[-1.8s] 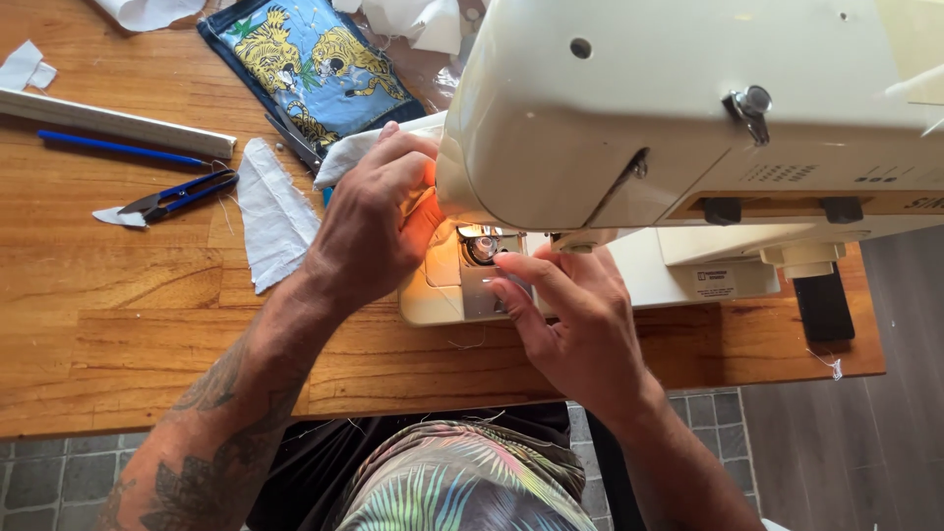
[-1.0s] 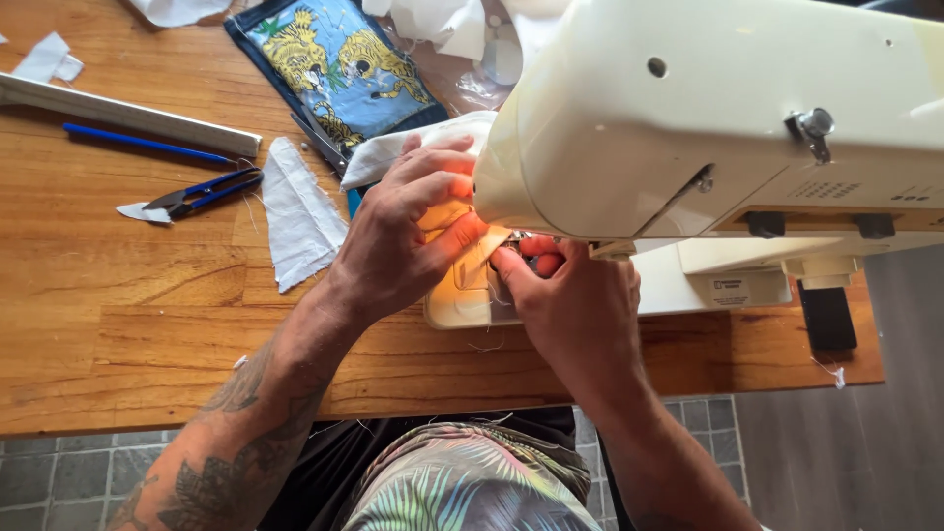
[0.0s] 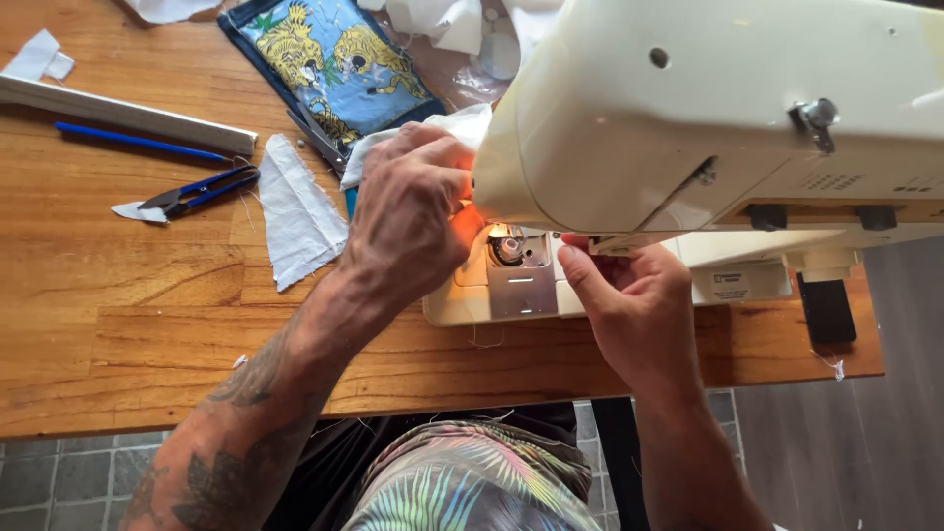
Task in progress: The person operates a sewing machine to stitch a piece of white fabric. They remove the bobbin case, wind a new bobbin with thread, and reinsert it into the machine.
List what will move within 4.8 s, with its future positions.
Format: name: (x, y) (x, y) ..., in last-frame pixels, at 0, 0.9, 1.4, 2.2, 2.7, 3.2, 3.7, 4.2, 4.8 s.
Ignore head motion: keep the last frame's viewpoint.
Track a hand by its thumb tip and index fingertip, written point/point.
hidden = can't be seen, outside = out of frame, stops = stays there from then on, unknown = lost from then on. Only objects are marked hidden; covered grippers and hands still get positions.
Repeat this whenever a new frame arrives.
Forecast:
blue-handled thread snips: (201, 190) (201, 190) (201, 190) (179, 193) (255, 258) (376, 360) (541, 281) (523, 256) (516, 247)
blue pencil: (145, 143) (145, 143) (145, 143) (145, 143) (120, 223) (176, 223) stops
stitched white fabric piece: (406, 136) (409, 150) (402, 153) (400, 148) (396, 152) (400, 152) (401, 149) (405, 154) (408, 153)
left hand: (487, 203)/(483, 202) (483, 215)/(452, 211) (500, 216)/(477, 214) (503, 208)/(483, 191) (505, 201)/(493, 196) (499, 203)/(475, 185) (487, 218)/(473, 194) (495, 223)/(474, 221) (494, 222)/(464, 221)
right hand: (565, 249)/(563, 244) (606, 291)/(608, 282) (546, 319)/(544, 315) (198, 188)/(212, 179) (159, 203)/(176, 200) (374, 382)/(354, 334) (534, 311)/(543, 263) (520, 276)/(541, 238) (511, 266)/(527, 242)

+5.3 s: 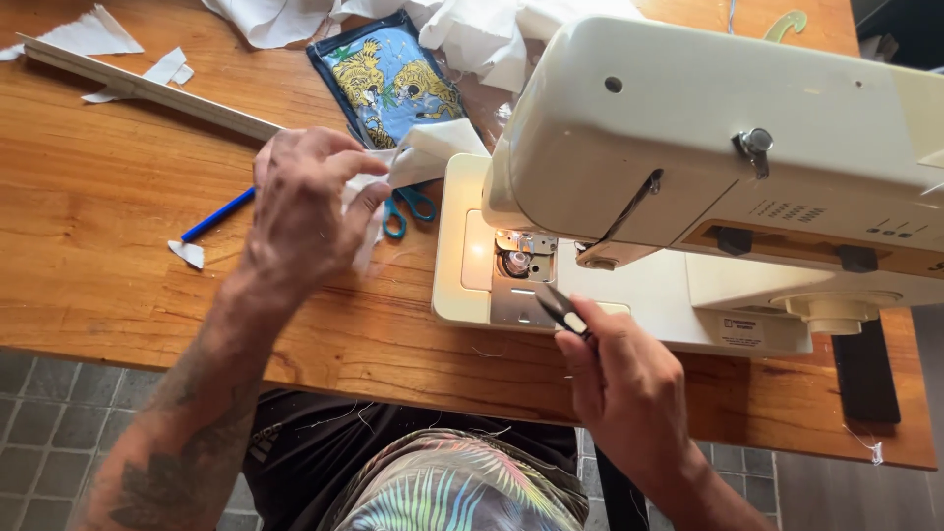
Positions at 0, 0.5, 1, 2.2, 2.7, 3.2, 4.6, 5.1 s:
blue-handled thread snips: (569, 317) (561, 291) (544, 284) (601, 286) (575, 279) (570, 287) (634, 303) (635, 292)
stitched white fabric piece: (401, 162) (358, 191) stops
bobbin with white thread: (516, 261) (519, 263) (523, 261) (376, 288) hidden hidden (379, 294) (388, 290)
left hand: (391, 192)/(386, 180) (520, 267)/(512, 253) (512, 252)/(505, 258) (371, 293)/(367, 293) (515, 253)/(489, 235) (519, 235)/(502, 243) (133, 139)/(136, 131) (399, 303)/(388, 286)
right hand: (564, 339)/(572, 302) (565, 298)/(570, 273) (551, 296)/(554, 276) (595, 285)/(608, 269) (575, 286)/(588, 281) (572, 285)/(592, 295) (615, 281)/(623, 287) unknown

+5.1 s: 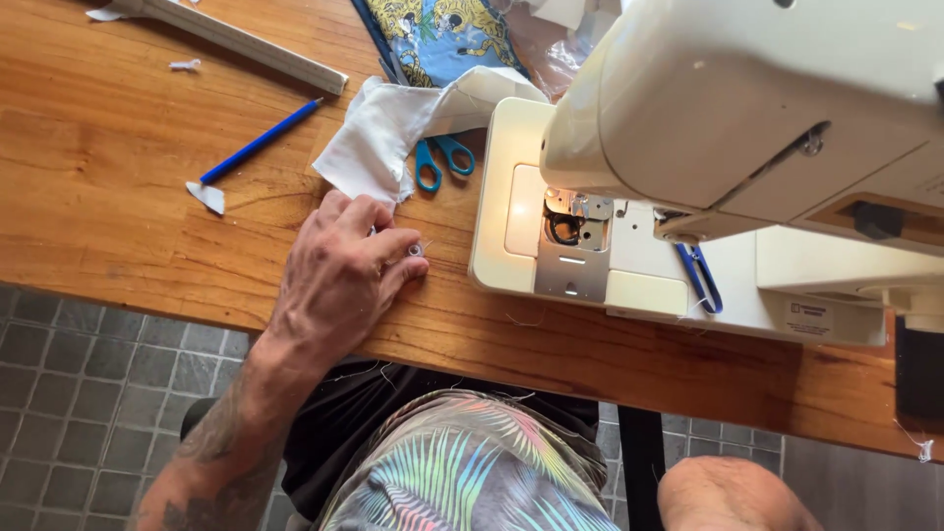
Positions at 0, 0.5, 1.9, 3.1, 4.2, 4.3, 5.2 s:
bobbin with white thread: (416, 251) (403, 345) (433, 451) (475, 365) (449, 394) (451, 391) (466, 375)
left hand: (425, 264)/(414, 245) (413, 364)/(408, 310) (438, 449)/(435, 418) (348, 374)/(351, 337) (421, 408)/(418, 407) (414, 410)/(409, 411) (370, 334)/(365, 299)

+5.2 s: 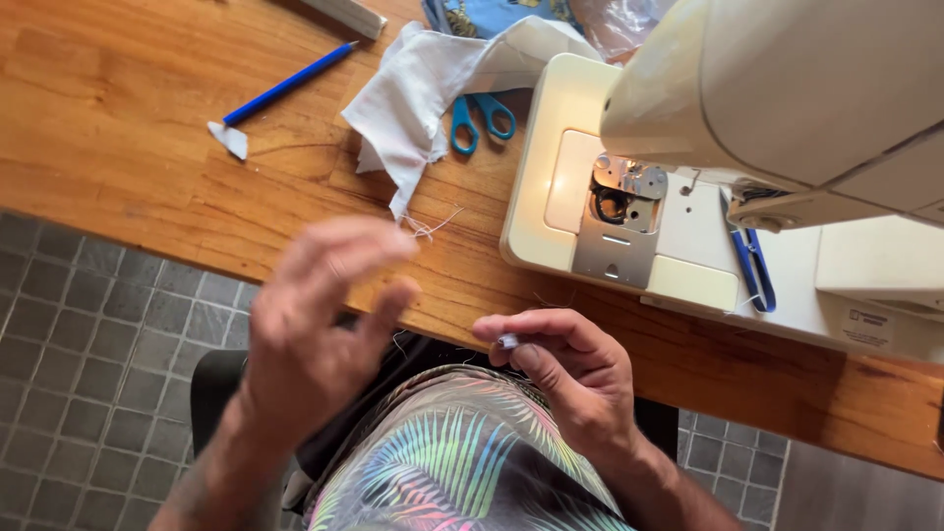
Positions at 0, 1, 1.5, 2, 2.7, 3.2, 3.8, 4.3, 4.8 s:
blue-handled thread snips: (751, 258) (751, 258) (751, 258) (751, 258) (545, 364) (507, 353) (549, 351) (536, 356) (542, 367)
bobbin with white thread: (507, 341) (492, 340) (496, 360) (469, 341) (445, 345) (446, 343) (458, 356) (466, 370) (468, 394)
left hand: (412, 287)/(409, 248) (461, 327)/(450, 352) (498, 383)/(496, 336) (474, 351)/(481, 327) (456, 360)/(454, 333) (455, 359)/(452, 332) (467, 373)/(463, 339) (473, 379)/(471, 354) (476, 402)/(469, 382)
right hand: (519, 356)/(508, 325) (498, 344)/(489, 332) (516, 364)/(503, 349) (732, 247)/(786, 222) (531, 366)/(531, 359) (503, 359)/(505, 352) (499, 372)/(508, 330) (496, 365)/(505, 378) (508, 382)/(524, 397)

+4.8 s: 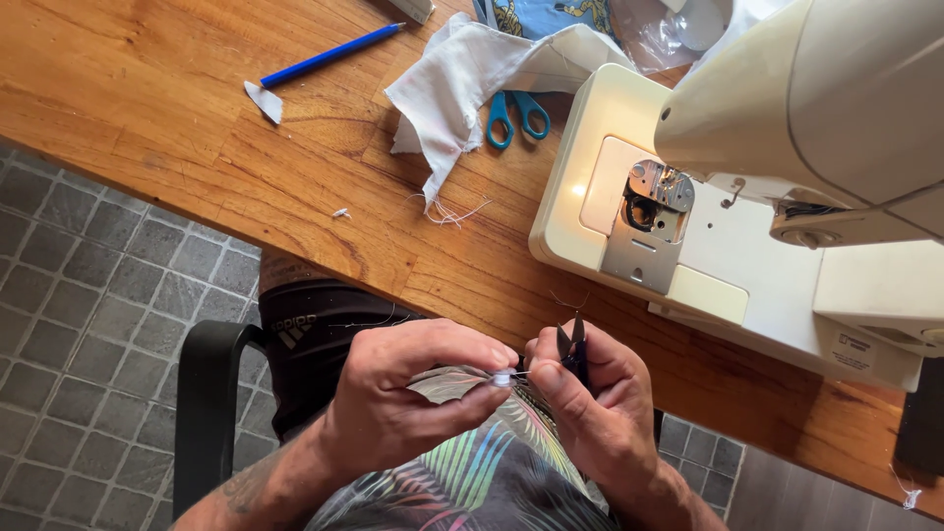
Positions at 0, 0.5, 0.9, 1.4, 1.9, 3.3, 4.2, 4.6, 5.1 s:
blue-handled thread snips: (575, 358) (617, 353) (539, 370) (558, 377) (623, 370) (593, 352) (576, 362) (580, 376) (578, 373)
bobbin with white thread: (501, 379) (484, 349) (487, 338) (498, 360) (488, 363) (499, 335) (493, 360) (474, 341) (484, 347)
left hand: (508, 388)/(504, 367) (490, 355)/(480, 350) (493, 352)/(482, 333) (502, 368)/(497, 353) (495, 374)/(488, 359) (504, 349)/(500, 326) (495, 374)/(494, 349) (475, 359)/(470, 332) (476, 363)/(483, 338)
right hand: (543, 370)/(551, 387) (577, 369)/(581, 380) (473, 376)/(514, 351) (518, 354)/(527, 357) (584, 330)/(589, 334) (529, 348)/(531, 318) (532, 357)/(535, 363) (509, 380)/(531, 343) (507, 361)/(510, 363)

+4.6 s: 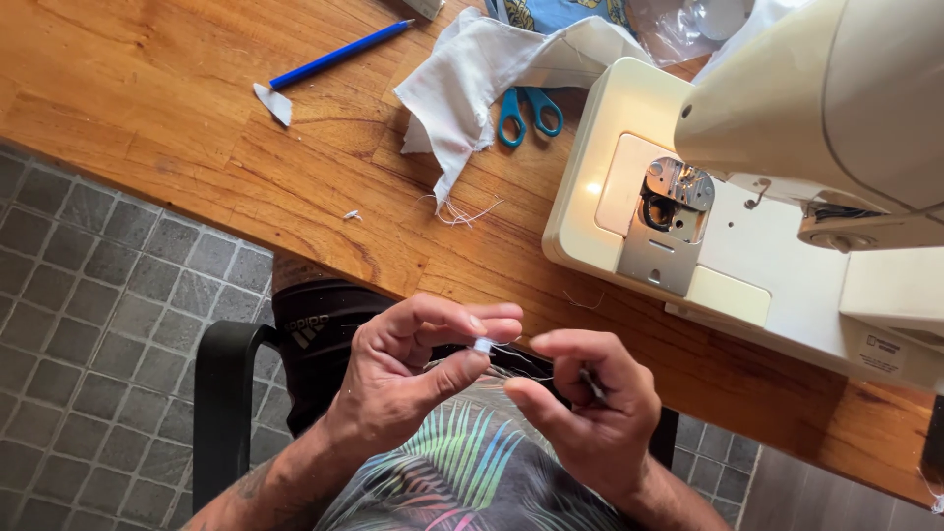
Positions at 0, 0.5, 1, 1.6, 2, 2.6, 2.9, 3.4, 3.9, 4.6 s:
blue-handled thread snips: (592, 383) (584, 380) (600, 379) (631, 403) (581, 489) (537, 369) (538, 367) (534, 362) (534, 358) (546, 346)
bobbin with white thread: (482, 345) (492, 352) (520, 379) (509, 359) (494, 345) (491, 353) (495, 353) (494, 347) (496, 348) (484, 331)
left hand: (483, 364)/(478, 337) (485, 369)/(491, 343) (520, 393)/(519, 367) (508, 365)/(507, 346) (495, 355)/(487, 340) (491, 365)/(483, 345) (495, 364)/(487, 346) (498, 359)/(488, 341) (498, 359)/(489, 343) (488, 342)/(475, 326)
right hand: (518, 384)/(541, 346) (517, 365)/(519, 366) (532, 352)/(536, 353) (550, 385)/(554, 380) (505, 472)/(508, 457) (542, 392)/(523, 368) (545, 392)/(527, 366) (543, 387)/(526, 366) (540, 381)/(526, 364) (544, 360)/(537, 345)

